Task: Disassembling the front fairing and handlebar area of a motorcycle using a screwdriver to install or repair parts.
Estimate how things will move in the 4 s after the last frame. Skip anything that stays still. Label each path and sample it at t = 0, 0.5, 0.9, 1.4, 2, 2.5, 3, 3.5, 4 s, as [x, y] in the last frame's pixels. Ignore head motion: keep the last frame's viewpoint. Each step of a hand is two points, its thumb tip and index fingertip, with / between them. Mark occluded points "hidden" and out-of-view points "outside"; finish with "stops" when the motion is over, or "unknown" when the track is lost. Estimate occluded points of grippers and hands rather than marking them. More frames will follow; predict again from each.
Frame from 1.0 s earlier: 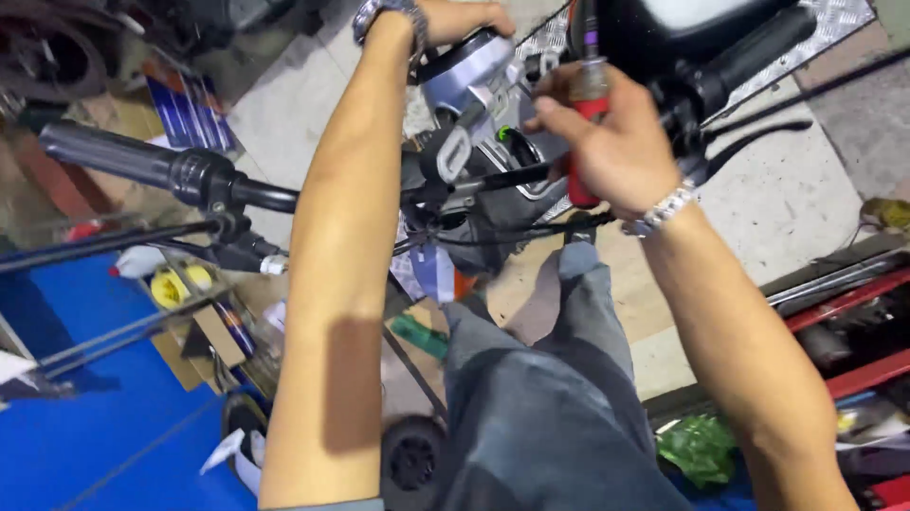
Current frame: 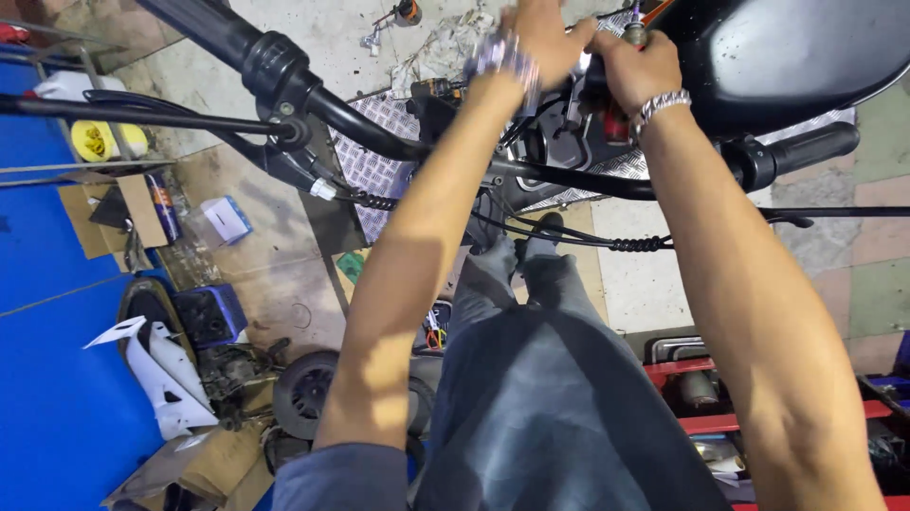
red-handled screwdriver: [626, 64] [616, 57] [644, 97] [554, 119] [631, 292] [647, 253] [628, 244] [610, 245] [601, 251]
round gray instrument housing: [524, 103] [519, 121] stops
left hand: [601, 24]/[566, 9] [411, 221]/[418, 219] [448, 194]/[450, 192] [445, 208]/[434, 204] [530, 267]/[523, 258] [625, 259]/[615, 262] [619, 250]/[611, 259] [624, 251]/[610, 264] [617, 250]/[602, 255]
right hand: [590, 42]/[605, 51] [603, 40]/[605, 76] [623, 103]/[641, 98] [525, 143]/[539, 137] [615, 295]/[615, 306] [619, 225]/[623, 225] [614, 217]/[610, 218] [599, 267]/[588, 224] [601, 230]/[602, 220]

